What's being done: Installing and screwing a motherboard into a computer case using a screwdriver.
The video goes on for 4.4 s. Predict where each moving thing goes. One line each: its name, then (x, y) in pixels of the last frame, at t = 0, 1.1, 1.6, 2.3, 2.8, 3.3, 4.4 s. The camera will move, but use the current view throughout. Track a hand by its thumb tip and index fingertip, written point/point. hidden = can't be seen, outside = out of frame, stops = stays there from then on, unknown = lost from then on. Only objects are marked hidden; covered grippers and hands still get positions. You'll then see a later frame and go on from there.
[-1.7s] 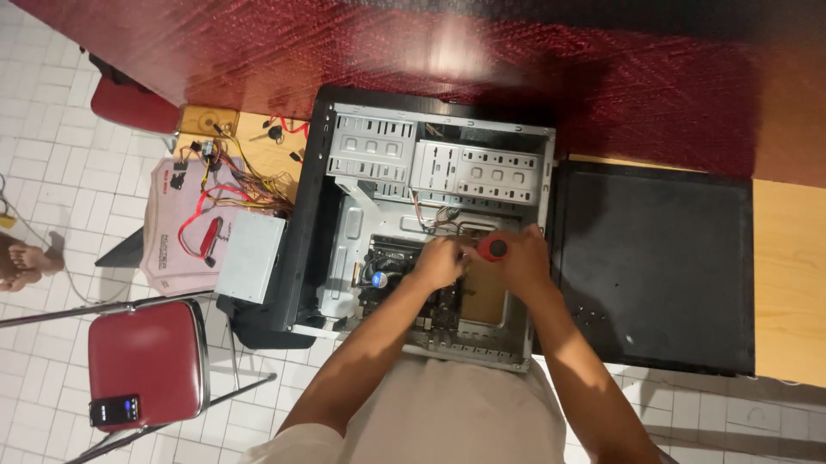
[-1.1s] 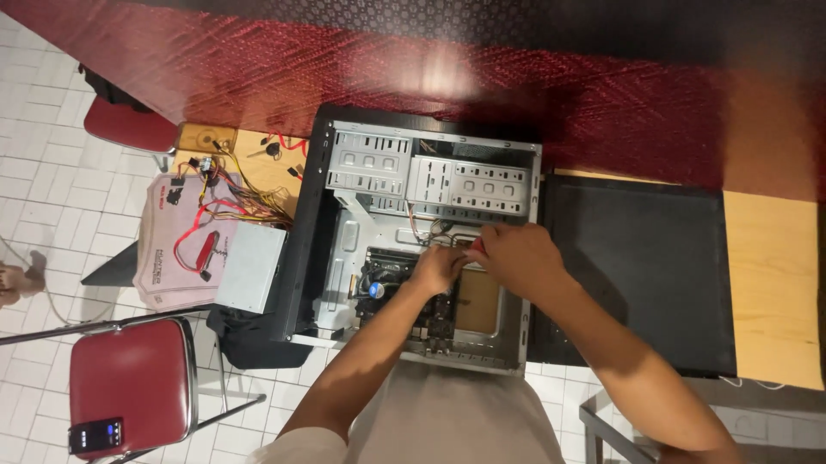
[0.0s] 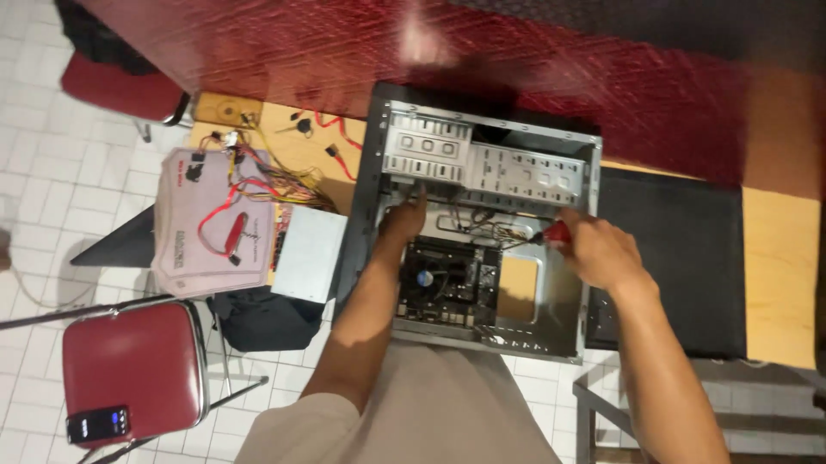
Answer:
red-handled screwdriver: (542, 237) (540, 232) (544, 235) (557, 234) (560, 236) (544, 233) (535, 233)
left hand: (422, 184)/(418, 216) (384, 204)/(409, 225) (398, 200)/(413, 228) (463, 227)/(453, 222) (477, 247)/(462, 233) stops
right hand: (560, 249)/(563, 228) (575, 248)/(556, 224) (566, 262)/(571, 225) (564, 249)/(575, 224) (562, 247)/(580, 227) (549, 232)/(568, 209) (535, 243)/(562, 214)

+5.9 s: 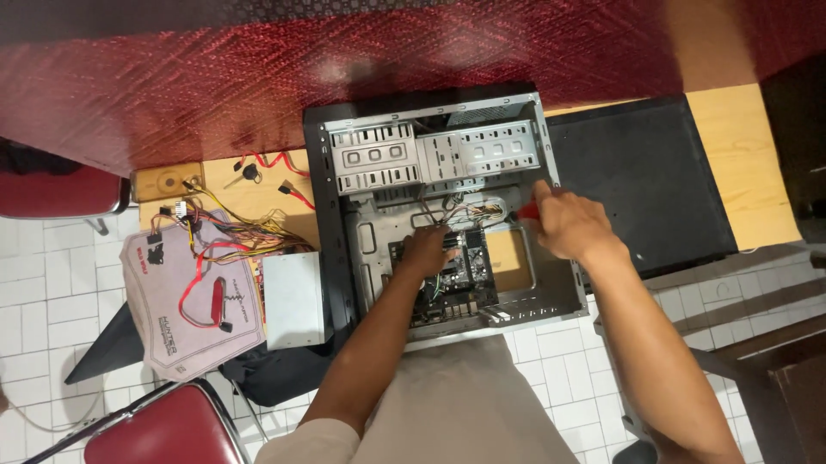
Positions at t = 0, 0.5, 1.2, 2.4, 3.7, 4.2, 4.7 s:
right hand: (536, 230)/(544, 205) (526, 224)/(543, 210) (524, 223)/(537, 205) (524, 219)/(539, 202) (536, 233)/(546, 210) (521, 228)/(550, 227) (528, 228)/(542, 212)

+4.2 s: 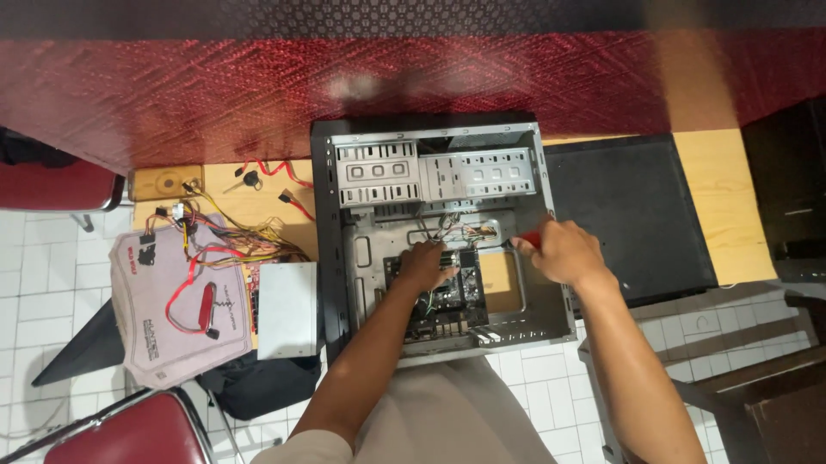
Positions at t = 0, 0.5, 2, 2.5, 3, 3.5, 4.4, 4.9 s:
right hand: (516, 250)/(543, 251) (523, 251)/(536, 237) (522, 242)/(542, 231) (517, 252)/(530, 237) (532, 239)/(550, 230) (531, 248)/(549, 226) (537, 241)/(555, 220) (534, 259)/(543, 228)

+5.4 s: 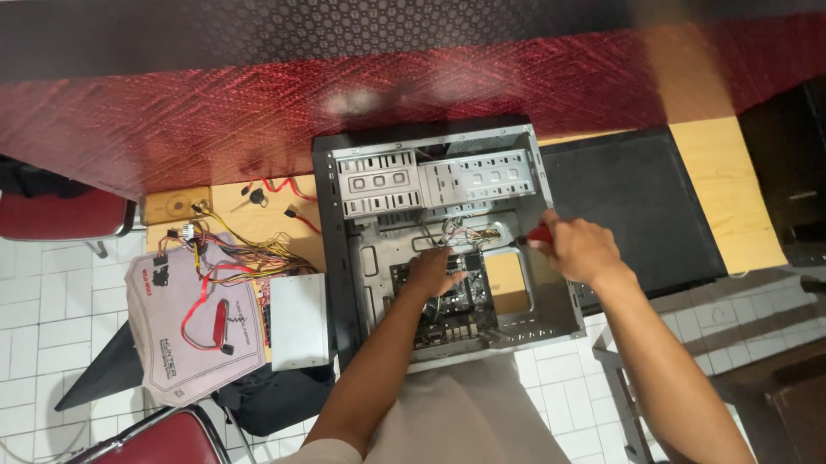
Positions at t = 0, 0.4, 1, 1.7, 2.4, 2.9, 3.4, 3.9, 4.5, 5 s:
red-handled screwdriver: (527, 238) (513, 239) (517, 240) (504, 250) (497, 253) (498, 241) (492, 245) (505, 244) (508, 246) (501, 244)
right hand: (541, 246)/(550, 229) (517, 243)/(531, 230) (523, 241)/(534, 238) (524, 259)/(525, 256) (521, 271)/(502, 251) (520, 253)/(511, 247) (514, 258)/(513, 242) (509, 251)/(516, 251) (529, 257)/(530, 246) (510, 242)/(520, 257)

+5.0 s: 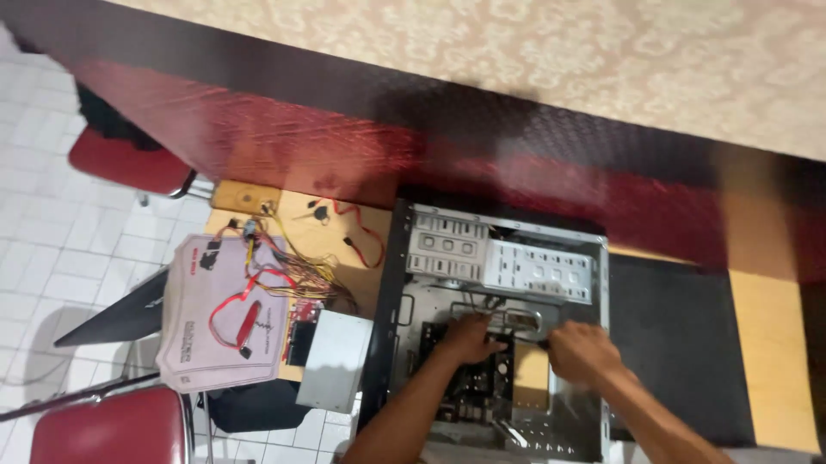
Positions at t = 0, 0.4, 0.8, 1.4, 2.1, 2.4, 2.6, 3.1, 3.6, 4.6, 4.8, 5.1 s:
red-handled screwdriver: (546, 344) (550, 347) (558, 350) (546, 347) (544, 343) (551, 340) (551, 343) (561, 343) (572, 351) (564, 342) (540, 339) (549, 338)
left hand: (506, 346)/(492, 315) (504, 340)/(493, 311) (503, 345)/(497, 314) (506, 342)/(480, 345) (508, 350)/(490, 339) (508, 351)/(493, 333) (512, 357)/(496, 332) (509, 364)/(494, 341) (509, 361)/(495, 333) stops
right hand: (556, 346)/(562, 364) (555, 347)/(561, 367) (585, 360)/(578, 362) (579, 361)/(557, 352) (575, 357)/(562, 342) (562, 351)/(563, 352) (568, 354)/(569, 352) (566, 352)/(576, 352) (583, 364)/(586, 359) (574, 360)/(584, 357) (563, 356)/(563, 363) (567, 350)/(567, 356)

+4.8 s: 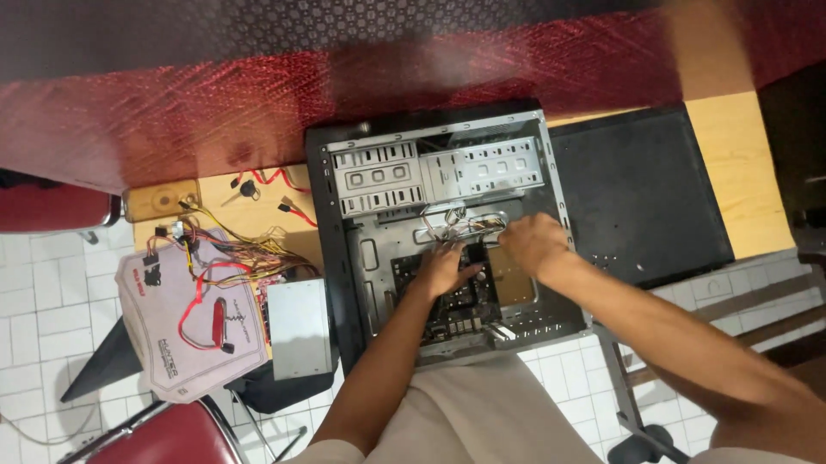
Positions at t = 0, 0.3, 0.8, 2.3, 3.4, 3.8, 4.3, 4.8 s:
red-handled screwdriver: (503, 241) (511, 237) (544, 261) (354, 309) (367, 303) (368, 303) (377, 301) (424, 271)
left hand: (481, 268)/(465, 244) (480, 267)/(463, 245) (479, 271)/(463, 250) (366, 288)/(365, 279) (376, 286)/(371, 292) (377, 285)/(372, 290) (389, 287)/(388, 288) (445, 269)/(429, 260)
right hand: (529, 249)/(531, 256) (530, 243)/(532, 248) (558, 273)/(567, 266) (611, 218)/(611, 218) (498, 246)/(487, 229) (495, 250)/(485, 241) (666, 243)/(659, 253) (600, 295)/(605, 295)

